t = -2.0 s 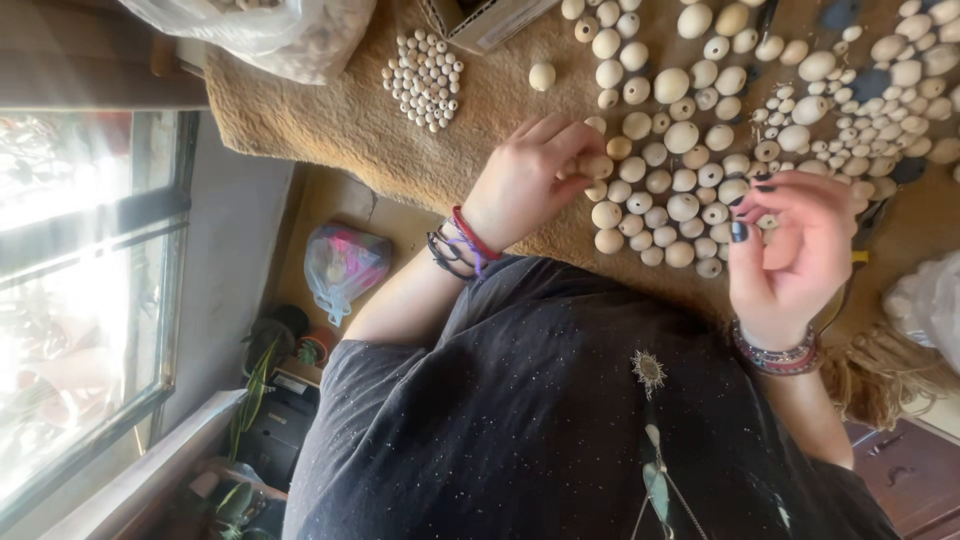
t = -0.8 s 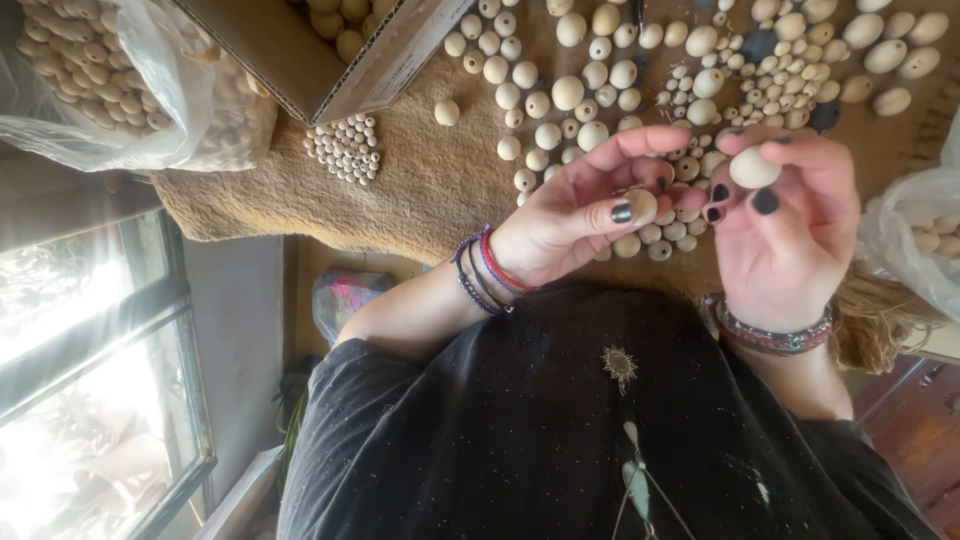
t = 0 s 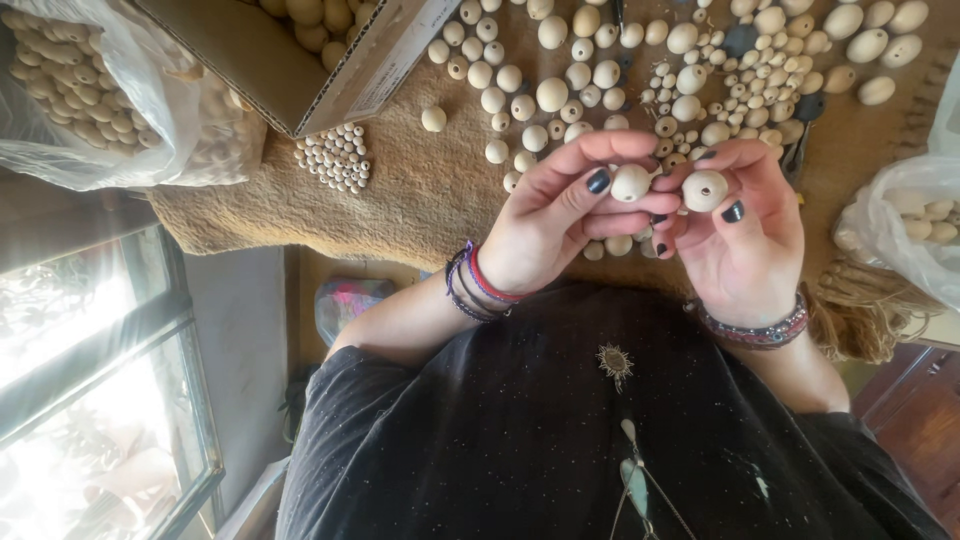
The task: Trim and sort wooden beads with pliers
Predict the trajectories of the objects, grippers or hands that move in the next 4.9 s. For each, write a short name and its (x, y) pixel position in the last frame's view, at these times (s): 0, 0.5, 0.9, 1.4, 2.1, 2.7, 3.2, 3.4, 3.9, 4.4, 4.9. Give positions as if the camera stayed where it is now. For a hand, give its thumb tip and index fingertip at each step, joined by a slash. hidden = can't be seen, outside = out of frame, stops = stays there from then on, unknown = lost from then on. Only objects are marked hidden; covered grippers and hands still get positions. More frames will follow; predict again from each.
round wooden bead: (705, 191) (697, 163) (691, 143) (656, 200) (632, 210) (652, 207) (654, 216) (657, 218) (655, 208) (667, 207) (684, 219)
round wooden bead: (630, 183) (659, 154) hidden hidden hidden (642, 183) (647, 194) (643, 196) (632, 192) (644, 189) (663, 199)
round wooden bead: (434, 118) (434, 118) (443, 121) (586, 165) (619, 168) (657, 160) (659, 173) (658, 175) (653, 173) (668, 173) hidden
round wooden bead: hidden hidden hidden hidden hidden (527, 121) (556, 137) (567, 141) (629, 163) (645, 160) (664, 171)
round wooden bead: hidden hidden hidden hidden hidden (507, 68) (507, 68) (507, 68) (513, 76) (518, 82) (605, 161)
left hand: (603, 179)/(644, 143) (639, 187)/(655, 162) (454, 135)/(448, 106) (578, 191)/(581, 152) (627, 201)/(616, 143) (519, 126)/(520, 106) (535, 147)/(572, 115) (552, 155)/(580, 122) (506, 93)/(525, 55) (516, 91)/(520, 66) (594, 174)/(607, 151)
right hand: (732, 201)/(707, 169) (679, 146)/(641, 131) (702, 130)/(682, 144) (647, 171)/(631, 172) (630, 163)/(605, 142) (658, 172)/(647, 172) (663, 149)/(646, 184) (662, 144)/(622, 174) (656, 142)/(618, 147) (673, 140)/(638, 147) (676, 170)/(661, 173)

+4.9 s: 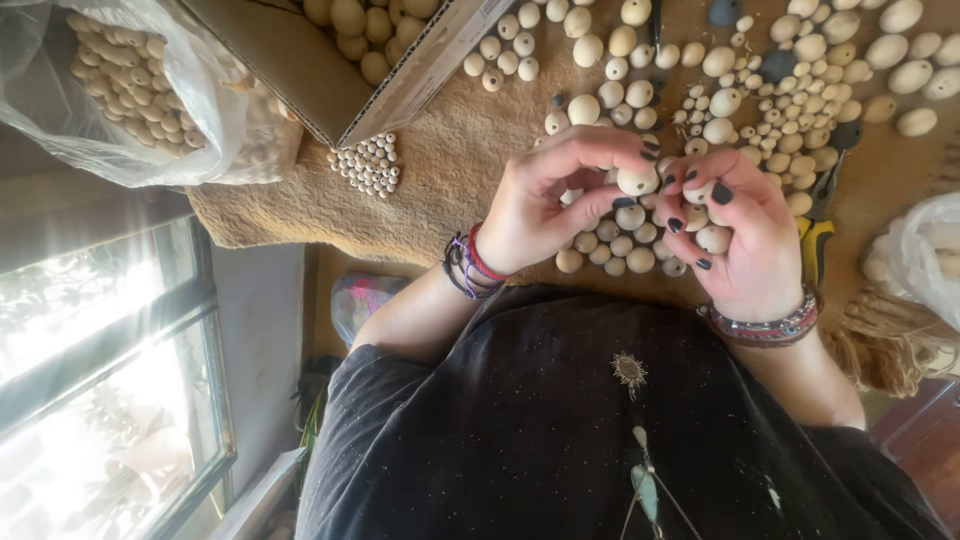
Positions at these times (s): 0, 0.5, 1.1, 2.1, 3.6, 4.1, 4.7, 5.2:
round wooden bead: (696, 189) (707, 186) (720, 182) hidden hidden hidden hidden hidden
round wooden bead: (638, 179) (698, 200) (676, 182) hidden hidden hidden hidden hidden
left hand: (626, 190)/(640, 169) (687, 219)/(705, 191) (675, 197)/(676, 137) (655, 103)/(681, 70) (722, 71)/(748, 62) (739, 106)/(753, 98) (746, 161)/(765, 148) (748, 175)/(794, 148)
right hand: (709, 189)/(692, 191) (712, 212)/(697, 178) (721, 195)/(718, 161) outside (863, 218)/(870, 190) (852, 224)/(864, 199) (852, 222)/(856, 205) (838, 222)/(854, 204)

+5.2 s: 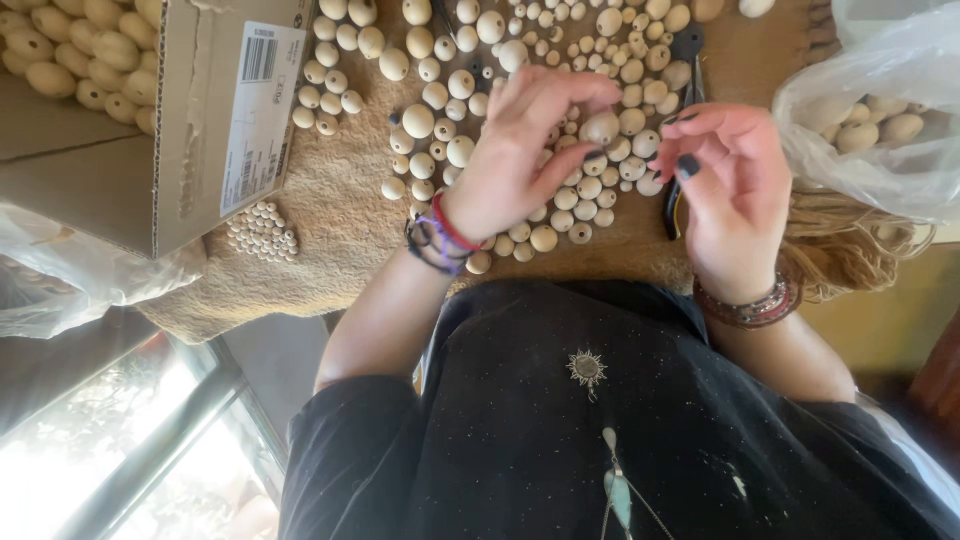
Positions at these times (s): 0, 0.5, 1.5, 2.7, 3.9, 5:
round wooden bead: (600, 127) (587, 134) (697, 131) (752, 155) hidden hidden
round wooden bead: hidden hidden (610, 145) (767, 123) hidden hidden
left hand: (591, 137)/(607, 101) (561, 136)/(605, 110) (599, 159)/(611, 126) (618, 108)/(638, 113) (614, 185)/(653, 142) (576, 128)/(584, 102)
right hand: (685, 158)/(691, 134) (668, 167)/(676, 139) (688, 140)/(690, 117) (770, 110)/(754, 110) (641, 180)/(656, 157) (670, 157)/(660, 153)

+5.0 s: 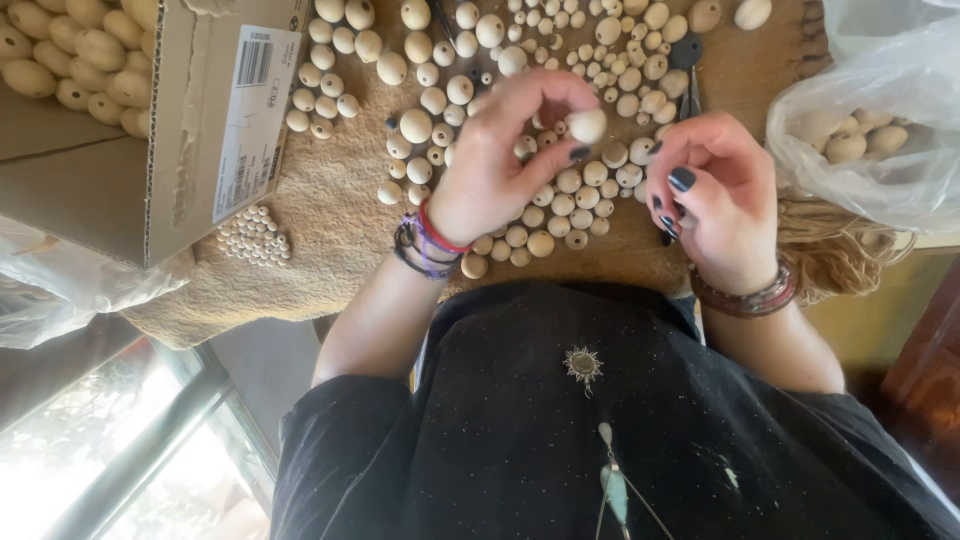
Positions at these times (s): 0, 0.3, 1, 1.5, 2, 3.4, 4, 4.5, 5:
round wooden bead: hidden hidden (723, 216) (694, 221) (675, 236) (679, 203) (663, 213) (663, 92) hidden
round wooden bead: hidden (672, 194) (710, 187) (667, 205) (652, 216) (651, 184) (640, 194) (639, 59) hidden
round wooden bead: hidden hidden (697, 162) (657, 176) (644, 188) (646, 154) (626, 165) hidden hidden
round wooden bead: (586, 125) (623, 166) (713, 128) (682, 151) (673, 167) (678, 141) (660, 154) (674, 4) hidden
round wooden bead: hidden hidden hidden (594, 180) (596, 193) (686, 171) (675, 183) (685, 48) hidden
round wooden bead: hidden hidden hidden hidden hidden (571, 159) (574, 172) (623, 23) hidden
left hand: (577, 135)/(587, 110) (595, 184)/(637, 142) (567, 166)/(568, 166) (590, 189)/(594, 169) (581, 214)/(607, 173) (557, 173)/(569, 126) (556, 187)/(583, 144) (541, 145)/(564, 109) (480, 148)/(499, 121)
right hand: (673, 167)/(662, 162) (619, 187)/(639, 146) (746, 121)/(701, 115) (707, 138)/(667, 139) (691, 155)/(652, 158) (696, 125)/(666, 125) (681, 138)/(635, 131) outside outside

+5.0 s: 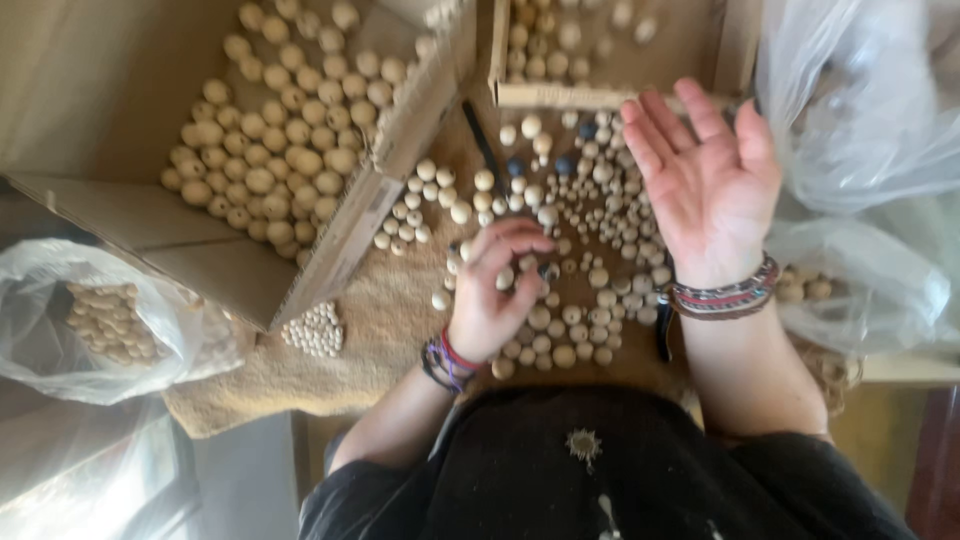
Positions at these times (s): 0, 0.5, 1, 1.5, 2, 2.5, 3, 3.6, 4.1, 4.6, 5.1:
round wooden bead: hidden hidden (569, 297) (571, 292) (580, 296) (611, 296) hidden hidden hidden hidden hidden
round wooden bead: hidden hidden hidden (642, 310) (642, 310) (637, 296) (669, 312) (688, 335) (677, 333) (666, 330) (654, 327)
round wooden bead: hidden hidden hidden hidden hidden hidden hidden (619, 324) (616, 322) (653, 320) (653, 303)
round wooden bead: hidden hidden hidden hidden hidden hidden hidden hidden hidden (598, 317) (592, 293)
left hand: (532, 265)/(550, 247) (574, 319)/(579, 314) (560, 295)/(581, 272) (562, 302)/(573, 284) (573, 307)/(591, 281) (609, 309)/(612, 282) (584, 328)/(596, 325) (615, 330)/(624, 311) (610, 332)/(621, 301) (595, 332)/(609, 287) (579, 296)/(599, 278)
right hand: (747, 103)/(686, 90) (648, 333)/(632, 318) (597, 312)/(591, 307) (651, 316)/(640, 297) (650, 323)/(639, 301) (654, 295)/(627, 281) (669, 280)/(669, 287) (681, 305)/(664, 308) (622, 325)/(612, 311) (666, 329)/(653, 312) (674, 295)/(640, 301)

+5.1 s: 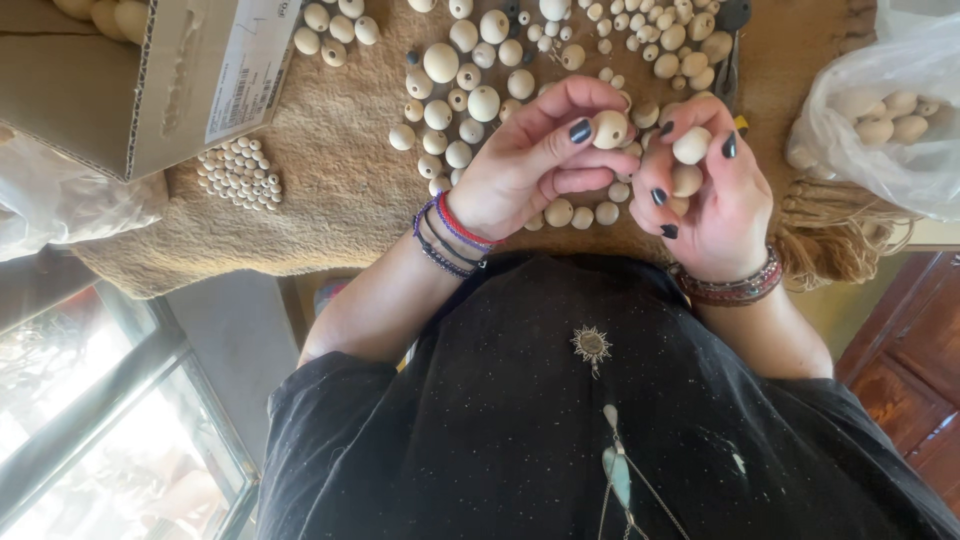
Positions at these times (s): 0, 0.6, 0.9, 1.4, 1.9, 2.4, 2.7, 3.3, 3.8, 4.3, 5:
round wooden bead: (686, 180) (692, 171) (701, 173) (680, 185) (656, 180) (664, 187) (648, 188) (645, 180) outside hidden hidden
round wooden bead: (691, 145) (713, 114) (718, 115) (693, 130) (664, 129) (679, 140) (660, 140) (650, 130) outside hidden hidden
round wooden bead: (607, 129) (678, 124) (683, 123) (656, 139) (631, 140) (645, 141) (627, 143) hidden hidden hidden hidden
round wooden bead: hidden (550, 95) (551, 86) (590, 139) (626, 118) (632, 124) (612, 126) outside outside hidden hidden
round wooden bead: hidden hidden hidden hidden hidden (557, 122) (567, 125) (609, 131) outside hidden hidden
left hand: (589, 134)/(619, 107) (511, 96)/(522, 84) (534, 100)/(542, 105) (573, 152)/(601, 113) (502, 87)/(525, 81) (545, 130)/(562, 104) (552, 136)/(572, 103) (589, 138)/(613, 108) (555, 92)/(575, 54) (511, 66)/(537, 29) outside
right hand: (726, 133)/(672, 142) (742, 100)/(689, 87) (752, 102)/(697, 82) (718, 115)/(664, 101) (684, 112)/(636, 101) (707, 120)/(658, 104) (685, 123)/(630, 102) (677, 112)/(622, 89) outside outside (671, 197)/(639, 202)

